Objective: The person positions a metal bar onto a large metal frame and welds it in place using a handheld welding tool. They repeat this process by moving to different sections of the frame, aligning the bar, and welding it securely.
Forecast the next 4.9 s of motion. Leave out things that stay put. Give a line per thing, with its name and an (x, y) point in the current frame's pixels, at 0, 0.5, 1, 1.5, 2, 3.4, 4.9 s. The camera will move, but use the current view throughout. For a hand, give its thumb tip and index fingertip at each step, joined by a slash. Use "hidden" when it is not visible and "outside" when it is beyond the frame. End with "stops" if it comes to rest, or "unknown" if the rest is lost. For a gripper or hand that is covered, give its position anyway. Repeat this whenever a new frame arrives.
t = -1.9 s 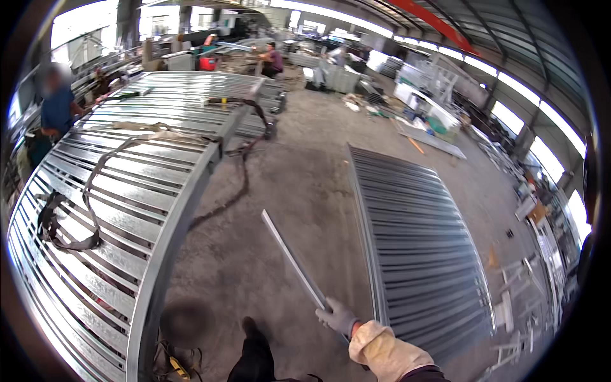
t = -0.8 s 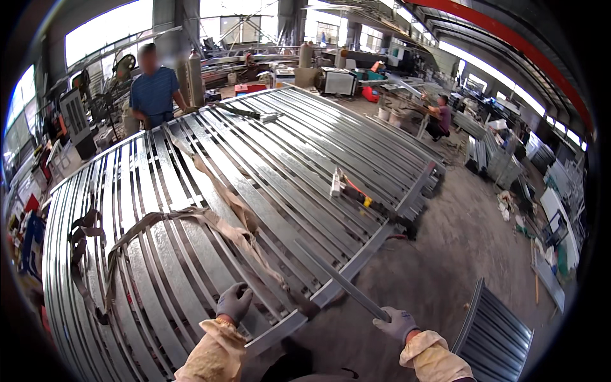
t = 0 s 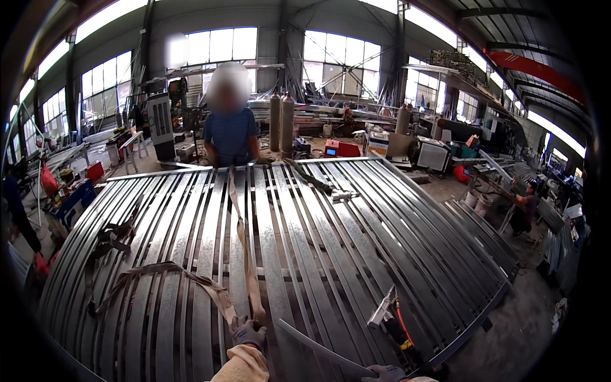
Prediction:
square metal bar: (342, 361) (326, 335) (289, 297) (305, 296) (316, 304) (305, 372) (341, 358)
tan looped strap: (243, 234) (241, 242) (245, 247) (254, 252) (267, 257) (267, 284) (293, 286)
knotted beige and gray strap: (187, 273) (187, 273) (187, 273) (187, 273) (193, 269) (202, 273) (196, 287)
left hand: (266, 329)/(255, 323) (252, 309)/(249, 303) (273, 314)/(259, 298) (238, 338)/(230, 334) (240, 352)/(235, 351) (234, 283)/(229, 280) outside
right hand: (362, 381)/(366, 369) (353, 350)/(354, 339) (324, 305)/(321, 297) (328, 290)/(322, 286) (338, 288)/(332, 287) (315, 366)/(311, 361) (359, 339)/(352, 336)

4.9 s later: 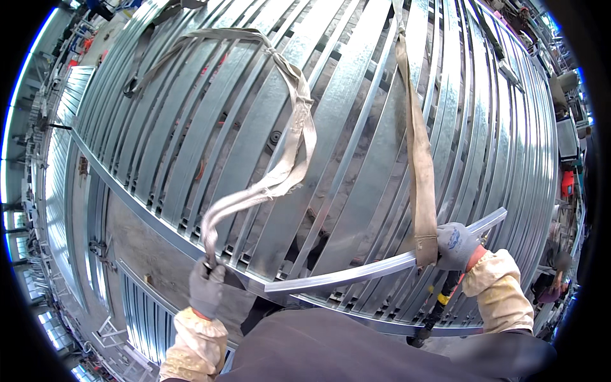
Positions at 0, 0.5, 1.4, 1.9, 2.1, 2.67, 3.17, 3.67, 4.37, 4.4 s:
square metal bar: (396, 263) (367, 231) (318, 237) (235, 182) (256, 171) (274, 182) (274, 175) (286, 182) (278, 176) (276, 178)
tan looped strap: (415, 124) (410, 103) (379, 100) (344, 74) (354, 72) (333, 81) (343, 71) (339, 88) (322, 109) (321, 112)
knotted beige and gray strap: (275, 55) (271, 49) (270, 51) (266, 52) (266, 51) (264, 65) (266, 69) (280, 66) stops
left hand: (224, 266)/(221, 263) (217, 196)/(220, 182) (256, 224)/(257, 204) (243, 213)/(233, 187) (232, 207)/(221, 185) (289, 157)/(289, 163) (305, 175)/(303, 171) (219, 226)/(223, 201) (213, 220)/(215, 203) (211, 219)/(213, 202)
right hand: (429, 260)/(428, 249) (403, 251)/(405, 238) (346, 250)/(353, 236) (277, 228)/(289, 213) (274, 231)/(289, 220) (248, 275)/(256, 275) (210, 225)/(218, 220) (219, 212)/(215, 195) (366, 154)/(359, 132) (365, 152)/(360, 135)

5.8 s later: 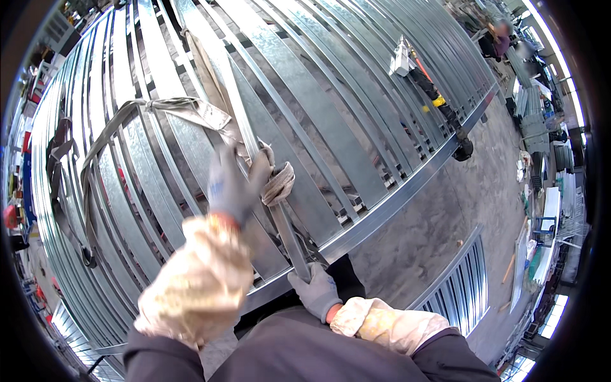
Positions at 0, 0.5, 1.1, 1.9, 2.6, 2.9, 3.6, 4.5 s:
square metal bar: (263, 172) (254, 166) (266, 173) (284, 203) (282, 190) (279, 187) (283, 191) (288, 197)
tan looped strap: (208, 76) (205, 74) (205, 72) (211, 86) (200, 79) (205, 88) (208, 91) (212, 93)
knotted beige and gray strap: (153, 105) (149, 104) (152, 107) (169, 119) (165, 124) (172, 126) (170, 133) (173, 133)
left hand: (262, 169)/(236, 144) (295, 270)/(283, 266) (290, 270)/(273, 263) (183, 181)/(185, 176) (251, 104)/(263, 99) (272, 268)/(275, 251) (282, 315)/(286, 313) (260, 333)/(254, 326)
right hand: (290, 275)/(302, 273) (300, 299)/(303, 280) (256, 77)/(244, 77) (373, 222)/(380, 213) (300, 296)/(306, 298) (293, 295)/(301, 299) (273, 305)/(283, 308) (302, 86)/(292, 83)

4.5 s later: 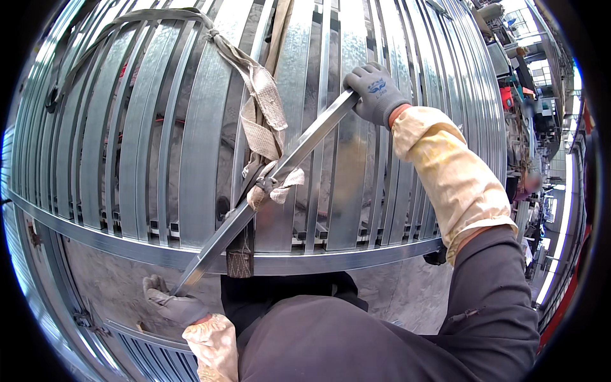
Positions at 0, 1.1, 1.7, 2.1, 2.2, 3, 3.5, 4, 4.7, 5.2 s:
square metal bar: (267, 183) (229, 180) (243, 154) (243, 158) (248, 156) (252, 157) (274, 183) (278, 187) (286, 188) (261, 199)
tan looped strap: (279, 33) (292, 23) (299, 33) (299, 44) (297, 50) (320, 61) (273, 40) (279, 49) (264, 48) (272, 39)
knotted beige and gray strap: (215, 35) (219, 35) (240, 65) (242, 72) (248, 90) (235, 47) (216, 46) (217, 49) (215, 48) (213, 46)
left hand: (148, 290)/(147, 278) (122, 45)/(136, 47) outside outside outside (272, 94)/(272, 72) (201, 303)/(204, 277) (177, 286)/(181, 265) (190, 292)/(175, 276) (168, 294)/(157, 285)
right hand: (357, 97)/(350, 88) (340, 272)/(349, 267) (267, 297)/(276, 303) (252, 303)/(268, 316) (239, 302)/(256, 315) (209, 290)/(211, 303) (200, 287)/(195, 294) (189, 271)/(179, 279) (190, 287)/(185, 286) (357, 102)/(356, 83)

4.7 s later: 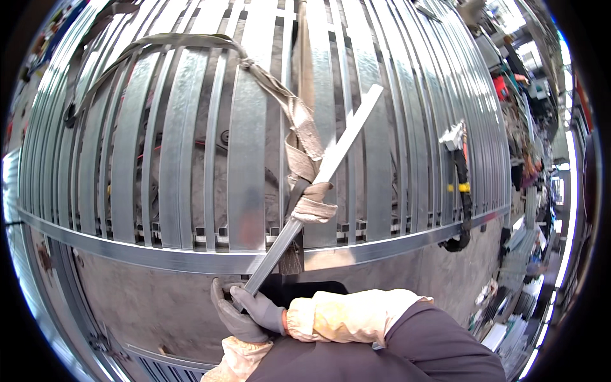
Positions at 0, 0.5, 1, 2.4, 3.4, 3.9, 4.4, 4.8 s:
square metal bar: (317, 189) (305, 195) (294, 221) (286, 210) (317, 212) (309, 206) (298, 206) (297, 210)
tan looped strap: (305, 62) (304, 55) (301, 60) (308, 87) (312, 57) stops
left hand: (233, 298)/(215, 285) (210, 302)/(195, 295) (183, 296)/(175, 288) (126, 170)/(129, 164) (126, 169)/(133, 159) (141, 164)/(150, 157) (148, 164)/(155, 157) (146, 167)/(153, 159)
right hand: (230, 294)/(223, 294) (376, 105)/(372, 90) (381, 118)/(389, 123) (403, 216)/(403, 224) (424, 231)/(430, 221) (414, 228)/(420, 220) (368, 149)/(391, 131) (347, 147)/(373, 123)

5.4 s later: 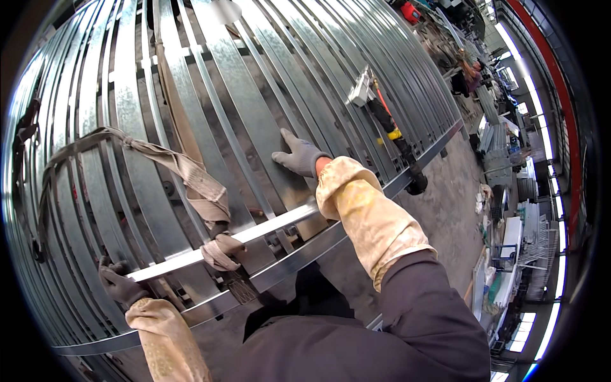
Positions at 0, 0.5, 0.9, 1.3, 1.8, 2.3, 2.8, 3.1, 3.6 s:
square metal bar: (239, 240) (241, 239) (233, 241) (233, 243) (227, 247) (216, 250) (197, 243) (191, 239) (193, 236)
tan looped strap: (179, 115) (179, 115) (179, 115) (180, 114) (180, 111) (181, 118) (187, 134) (186, 130) (188, 126)
left hand: (101, 268)/(103, 256) (101, 272)/(100, 260) (96, 270)/(96, 258) (88, 242)/(92, 231) (90, 171)/(93, 164) (97, 160)/(101, 152) (80, 169)/(89, 157) (88, 138)/(101, 130) (103, 113)/(116, 108)
right hand: (275, 155)/(285, 127) (332, 178)/(331, 168) (327, 183)/(335, 193) (343, 204)/(345, 213) (340, 261)/(339, 264) (326, 288)/(336, 284) (336, 301)/(343, 301) (317, 320)/(326, 319) (305, 326)/(310, 327)

